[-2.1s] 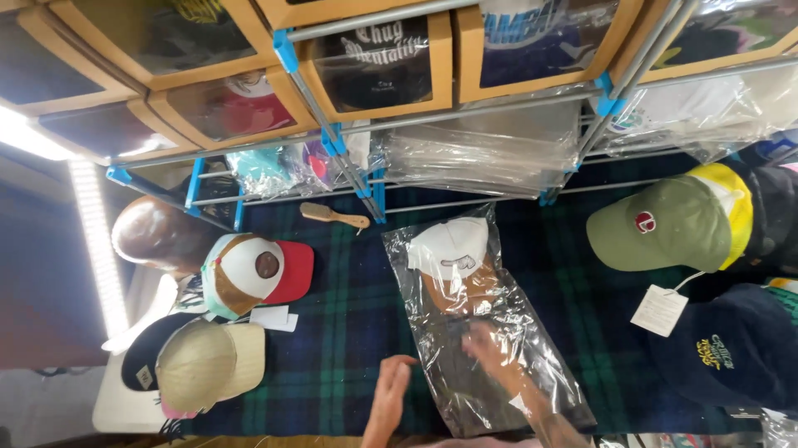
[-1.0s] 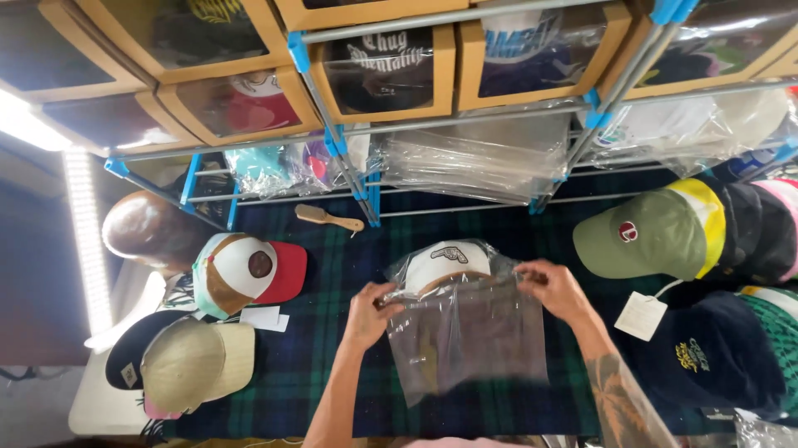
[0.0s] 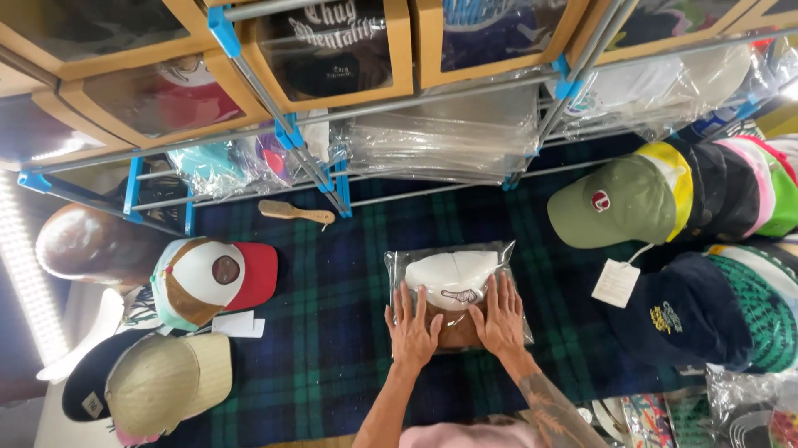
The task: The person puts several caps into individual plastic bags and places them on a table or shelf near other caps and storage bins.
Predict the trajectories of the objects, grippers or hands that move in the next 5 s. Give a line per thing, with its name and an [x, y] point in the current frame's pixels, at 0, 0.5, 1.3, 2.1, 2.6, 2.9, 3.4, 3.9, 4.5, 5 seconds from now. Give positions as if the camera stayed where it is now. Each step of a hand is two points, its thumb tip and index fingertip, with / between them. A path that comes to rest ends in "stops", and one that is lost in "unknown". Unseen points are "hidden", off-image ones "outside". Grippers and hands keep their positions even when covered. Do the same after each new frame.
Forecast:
white cap with brown brim: [453, 294] [450, 292] [452, 289] [161, 230] [148, 168] [140, 168] [138, 165] [146, 172] [156, 174] [164, 175]
clear plastic bag: [455, 296] [452, 296] [455, 296] [178, 247] [162, 183] [155, 181] [159, 180] [167, 184] [193, 184] [167, 182]
left hand: [441, 314]/[422, 285] [441, 315]/[420, 284] [455, 331]/[453, 335] [151, 245]/[139, 242] [126, 164]/[106, 152] [109, 132]/[116, 129] [181, 170]/[159, 126] [138, 141]/[154, 136] [174, 165]/[165, 141] [362, 226]/[360, 209]
right hand: [470, 306]/[492, 274] [469, 309]/[494, 277] [460, 256]/[469, 250] [191, 195]/[211, 174] [138, 157]/[174, 150] [162, 146]/[186, 133] [175, 140]/[195, 123] [162, 139]/[174, 118] [232, 226]/[235, 196] [488, 219]/[491, 209]

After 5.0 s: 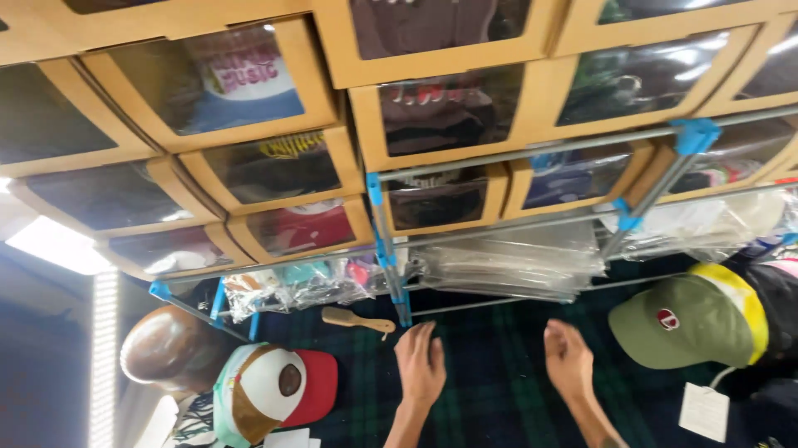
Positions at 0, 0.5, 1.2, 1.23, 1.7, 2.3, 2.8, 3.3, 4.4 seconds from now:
clear plastic bag: hidden hidden [515, 283] [512, 286] [515, 285] [541, 308] [490, 396] [507, 438] [511, 400]
left hand: [432, 339]/[429, 322] [498, 248]/[508, 228] [516, 278]/[517, 283] [518, 283]/[519, 288] [479, 275]/[499, 264] [511, 328]/[528, 321] [425, 416]/[436, 426] [463, 440]/[439, 430] [504, 280]/[494, 238]
right hand: [547, 333]/[548, 323] [554, 246]/[552, 234] [512, 238]/[511, 224] [513, 236]/[513, 221] [551, 315]/[561, 296] [505, 243]/[493, 238] [525, 268]/[525, 243] [550, 388]/[556, 373] [504, 225]/[508, 202]

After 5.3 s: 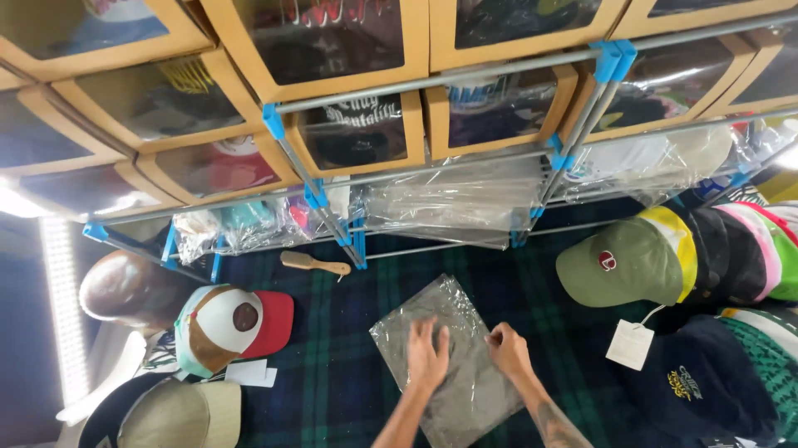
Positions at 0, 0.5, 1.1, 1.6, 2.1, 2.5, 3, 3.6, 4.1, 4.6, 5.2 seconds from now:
clear plastic bag: [449, 361] [453, 369] [444, 359] [460, 353] [462, 356] [457, 350] [464, 347] [456, 301] [456, 301] [456, 301] [459, 345]
beige cap: [178, 417] [178, 417] [178, 417] [178, 417] [178, 417] [178, 417] [178, 417] outside outside [387, 389] outside
left hand: [446, 327]/[438, 315] [453, 346]/[463, 346] [438, 352]/[446, 353] [335, 378]/[343, 381] outside [444, 441]/outside outside/[396, 446] outside outside [416, 418]/[418, 420] outside/[481, 408]
right hand: [486, 341]/[490, 344] [462, 361]/[464, 369] [470, 350]/[465, 348] [541, 305]/[535, 304] [477, 336]/[496, 313] [481, 347]/[479, 322] [463, 326]/[467, 307] [243, 402]/[262, 383] [244, 435]/[247, 416] [473, 381]/[462, 357] outside

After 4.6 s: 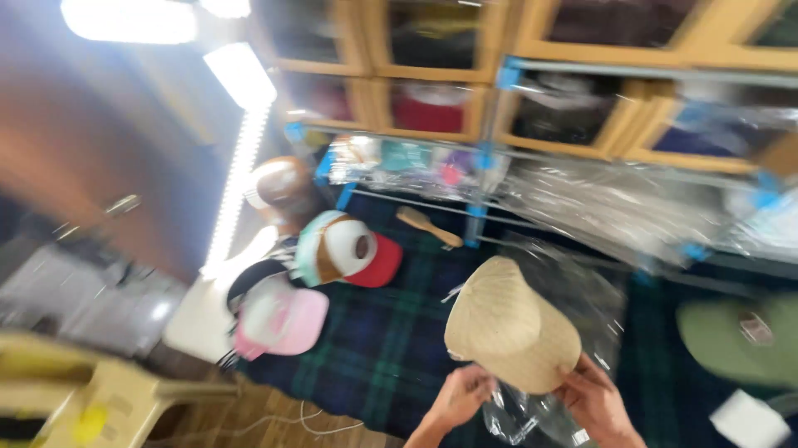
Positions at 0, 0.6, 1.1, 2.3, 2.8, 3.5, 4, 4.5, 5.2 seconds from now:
clear plastic bag: [567, 324] [539, 345] [546, 351] [525, 302] [558, 305] [509, 326] [480, 331] [474, 341] [525, 395]
beige cap: [511, 326] outside outside [611, 414] [606, 401] [601, 396] [543, 364] [514, 354] [512, 333]
left hand: [493, 382]/[493, 386] outside/[553, 405] [564, 380]/[547, 386] [565, 389]/[588, 392] [551, 370]/[558, 362] [540, 398]/[543, 410] [576, 436]/[580, 443] [567, 446]/outside outside
right hand: [562, 372]/[554, 348] outside outside outside outside outside [554, 429]/[562, 432] [536, 400]/[537, 394] [517, 388]/[515, 376]

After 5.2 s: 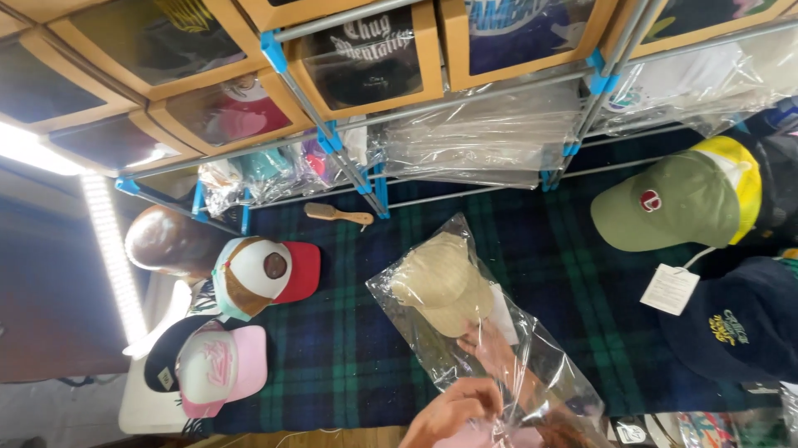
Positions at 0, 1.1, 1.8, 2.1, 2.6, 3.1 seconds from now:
clear plastic bag: [480, 330] [469, 333] [483, 330] [464, 274] [471, 321] [465, 317]
beige cap: [441, 284] [445, 279] [462, 289] [457, 262] [469, 323] [463, 315]
left hand: [481, 404]/[486, 409] [418, 333]/[408, 305] [412, 308]/[400, 279] [388, 262]/[391, 259] [415, 382]/[424, 372] [459, 341]/[433, 312]
right hand: [470, 327]/[468, 316] [513, 293]/[519, 268] [529, 270]/[524, 241] [535, 218]/[535, 214] [558, 357]/[549, 354] [477, 330]/[495, 293]

